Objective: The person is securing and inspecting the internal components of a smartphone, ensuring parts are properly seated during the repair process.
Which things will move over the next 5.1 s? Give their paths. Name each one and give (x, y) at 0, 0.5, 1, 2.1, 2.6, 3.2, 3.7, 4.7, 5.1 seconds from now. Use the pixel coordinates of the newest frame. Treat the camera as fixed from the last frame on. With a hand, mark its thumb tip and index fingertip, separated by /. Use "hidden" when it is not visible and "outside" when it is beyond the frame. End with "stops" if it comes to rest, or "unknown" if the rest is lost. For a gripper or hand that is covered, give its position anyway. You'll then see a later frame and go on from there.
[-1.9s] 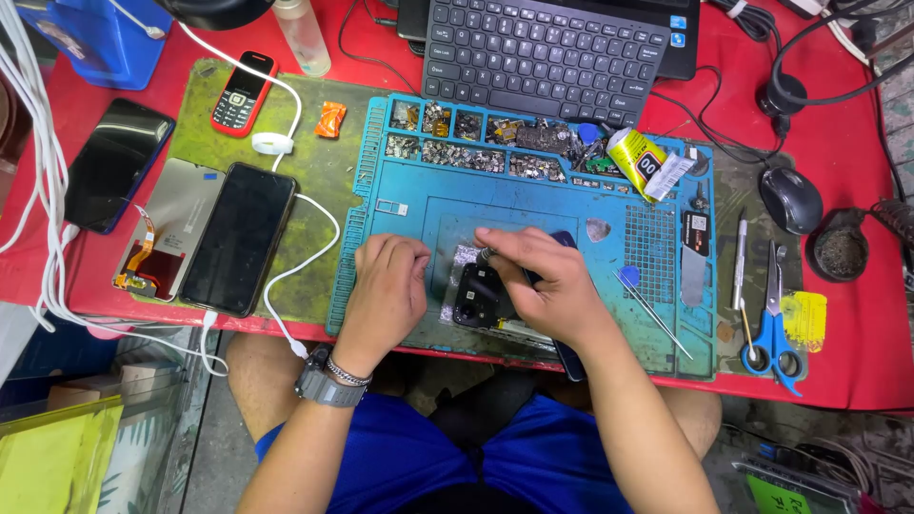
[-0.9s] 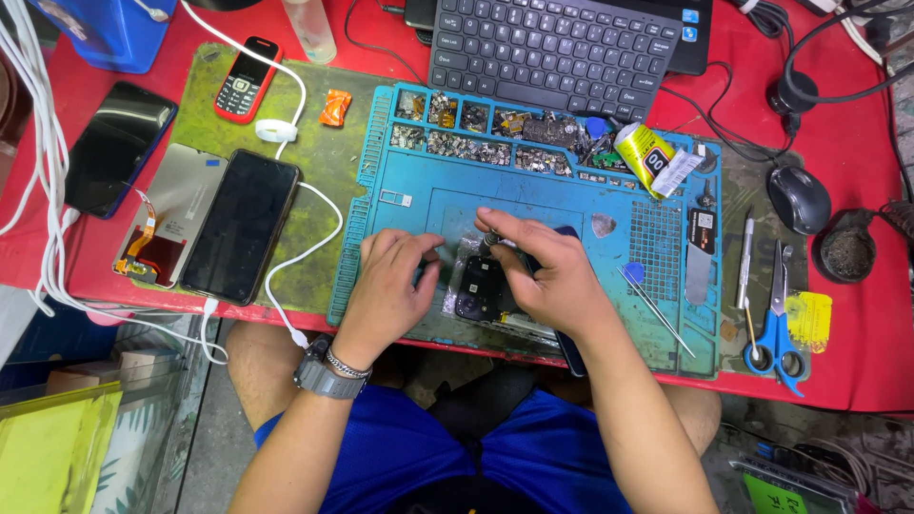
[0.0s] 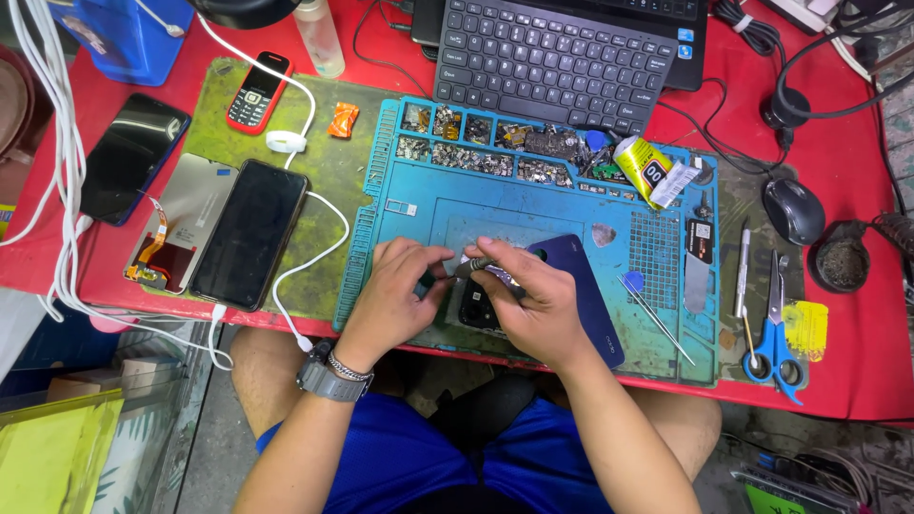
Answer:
left hand: (446, 284)/(454, 256) (449, 282)/(453, 254) (437, 271)/(445, 252) (434, 271)/(432, 271) (437, 261)/(427, 270) (453, 277)/(450, 273) (454, 290)/(452, 281) (437, 272)/(436, 269) (437, 274)/(434, 272)
right hand: (477, 273)/(478, 239) (473, 272)/(470, 237) (487, 275)/(482, 240) (470, 312)/(439, 309) (470, 313)/(450, 299) (495, 282)/(503, 247) (478, 284)/(475, 255) (491, 288)/(475, 256) (481, 291)/(458, 275)

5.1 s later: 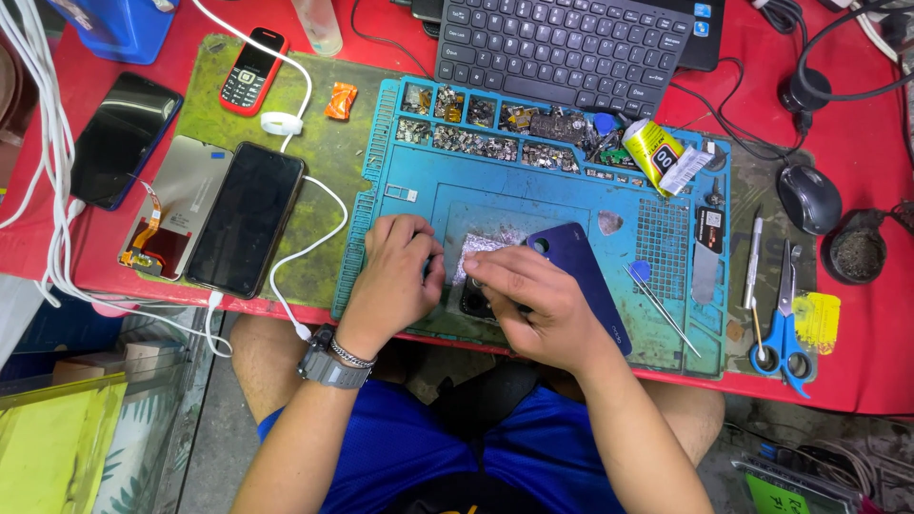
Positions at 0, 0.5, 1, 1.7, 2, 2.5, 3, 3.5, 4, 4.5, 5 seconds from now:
silver precision screwdriver: hidden hidden hidden (501, 263) (479, 262) (466, 267) (463, 269) (507, 263) (521, 266) (515, 294) (510, 319)
left hand: (438, 262)/(435, 260) (432, 253)/(431, 255) (440, 253)/(434, 256) (437, 267)/(448, 255) (441, 274)/(449, 255) (450, 278)/(450, 250) (450, 279)/(450, 248) (440, 269)/(446, 246) (437, 261)/(435, 263) (436, 258)/(431, 263) (429, 250)/(432, 252)
right hand: (483, 282)/(460, 265) (476, 285)/(452, 271) (476, 288)/(453, 273) (487, 270)/(494, 231) (478, 271)/(481, 237) (469, 276)/(465, 248) (469, 278)/(460, 252) (500, 267)/(493, 239) (512, 273)/(513, 237) (499, 279)/(478, 267) (473, 295)/(456, 279)

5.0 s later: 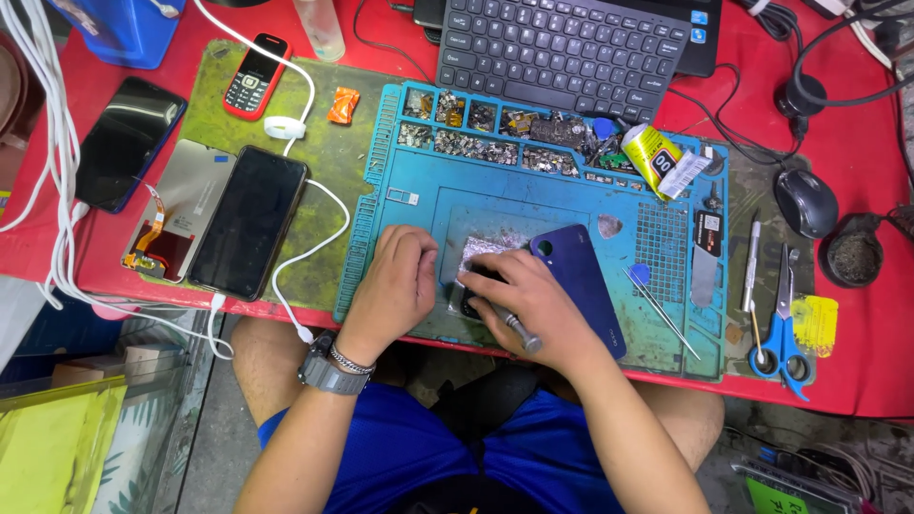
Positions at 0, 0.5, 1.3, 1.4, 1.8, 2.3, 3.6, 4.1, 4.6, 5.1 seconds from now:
silver precision screwdriver: (511, 321) (570, 277) (516, 258) (515, 256) (502, 261) (481, 277) (493, 268) (526, 296) (508, 305) (502, 301)
left hand: (431, 253)/(433, 255) (437, 257)/(444, 249) (450, 271)/(454, 260) (451, 272)/(454, 261) (449, 274)/(453, 264) (448, 279)/(458, 268) (458, 287)/(458, 269) (465, 307)/(460, 280) (466, 308)/(461, 281) (467, 316)/(464, 296)
right hand: (474, 297)/(458, 282) (598, 244)/(533, 268) (500, 268)/(506, 234) (497, 267)/(505, 233) (492, 271)/(488, 240) (487, 284)/(471, 257) (486, 281)/(492, 243) (513, 313)/(528, 267) (500, 317)/(506, 282) (492, 312)/(512, 288)

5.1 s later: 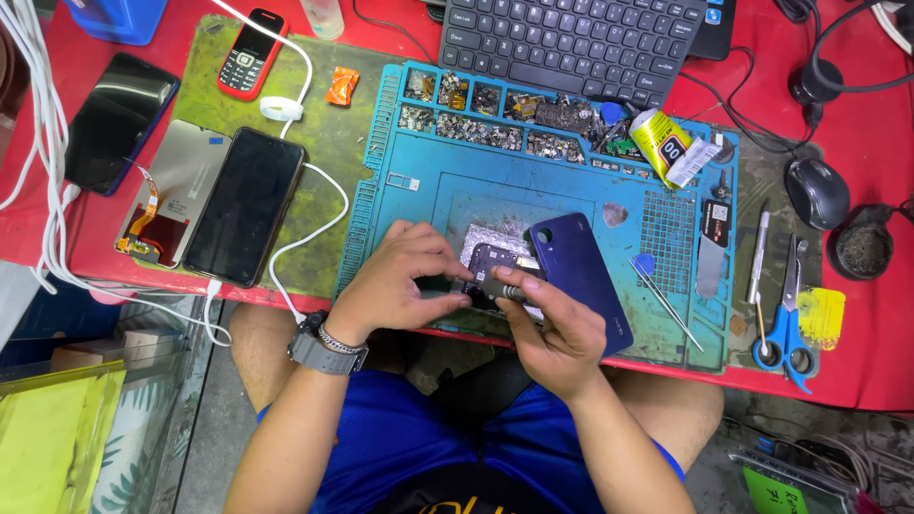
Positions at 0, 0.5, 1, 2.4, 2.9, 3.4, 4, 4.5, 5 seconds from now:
silver precision screwdriver: (507, 290) (501, 289) (543, 277) (495, 299) (497, 289) (499, 286) (491, 289) stops
left hand: (471, 305)/(467, 284) (466, 291)/(464, 287) (473, 318)/(471, 262) (472, 314)/(471, 264) (467, 290)/(465, 286) (467, 289)/(460, 284) (466, 291)/(456, 288) (468, 292)/(458, 289) (469, 295)/(463, 283)
right hand: (497, 301)/(518, 277) (492, 303)/(514, 272) (528, 291)/(558, 247) (497, 307)/(491, 281) (495, 298)/(506, 273) (498, 296)/(512, 270) (492, 299)/(498, 271) (485, 298)/(484, 276) (489, 297)/(493, 272)

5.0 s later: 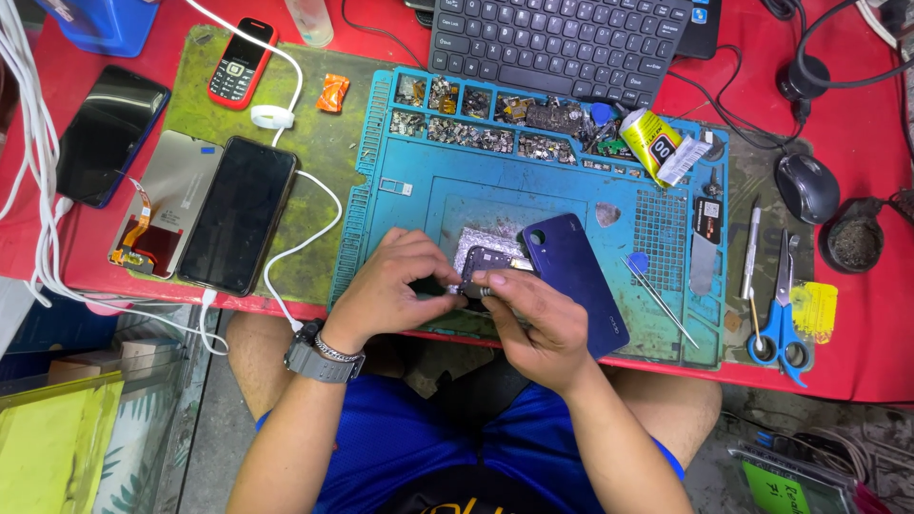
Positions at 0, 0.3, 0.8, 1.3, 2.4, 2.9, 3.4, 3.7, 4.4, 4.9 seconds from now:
silver precision screwdriver: (484, 291) (515, 303) (506, 305) hidden (619, 236) (616, 249) stops
black smartphone body: (500, 267) (500, 267) (500, 267) (500, 267) (500, 267) (500, 267) (529, 298) (518, 304) (497, 313) (504, 307)
dark blue phone back cover: (576, 278) (576, 278) (576, 278) (576, 278) (576, 278) (581, 283) (579, 308) (570, 316) (510, 292) (512, 288)
left hand: (463, 298)/(457, 286) (467, 317)/(465, 285) (464, 316)/(465, 285) (467, 316)/(463, 288) (466, 317)/(467, 286) (472, 327)/(487, 298) (511, 352)/(524, 293) (513, 352)/(525, 292) (461, 321)/(474, 277) (461, 315)/(467, 291)
right hand: (483, 299)/(485, 275) (508, 310)/(518, 286) (498, 311)/(502, 288) (490, 317)/(478, 307) (623, 256)/(664, 206) (549, 340)/(601, 280) (551, 348)/(602, 311) (543, 356)/(596, 321) (550, 341)/(540, 287) (546, 342)/(532, 293)

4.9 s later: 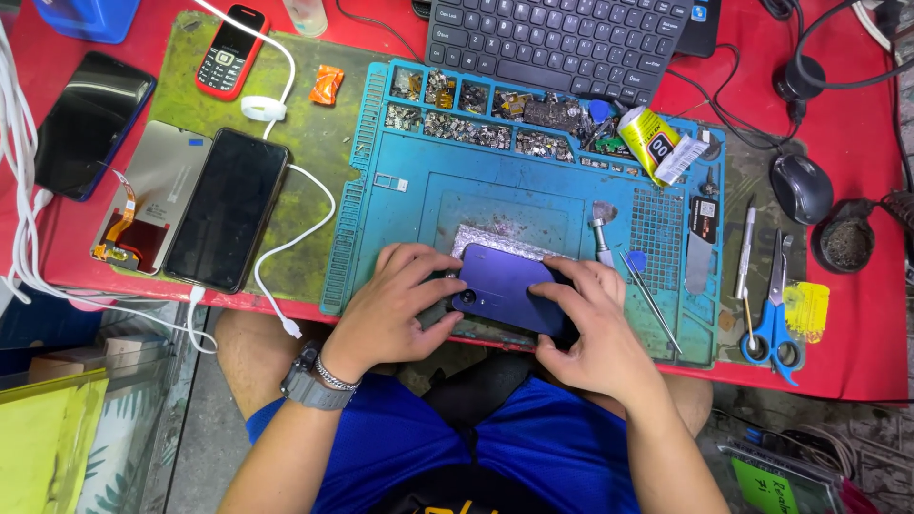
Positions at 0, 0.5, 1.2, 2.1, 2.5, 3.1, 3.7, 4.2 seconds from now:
black smartphone body: (510, 310) (509, 308) (509, 290) (538, 289) (545, 279) (586, 241) (527, 321) (531, 347)
dark blue phone back cover: (514, 288) (516, 287) (514, 284) (560, 292) (571, 281) (625, 245) hidden hidden
piece of bubble wrap: (494, 238) (494, 238) (494, 238) (494, 238) (494, 238) (532, 281) (555, 289) (555, 289)
left hand: (458, 314)/(464, 289) (461, 309)/(466, 287) (468, 313)/(466, 290) (490, 299)/(489, 273) (498, 283)/(497, 255) (492, 289)/(480, 208) (483, 292)/(472, 262) (515, 328)/(499, 296)
right hand: (544, 341)/(530, 292) (545, 340)/(530, 290) (536, 332)/(528, 292) (582, 336)/(585, 292) (594, 301)/(587, 280) (633, 281)/(641, 265) (578, 373)/(579, 368) (577, 395)/(579, 377)

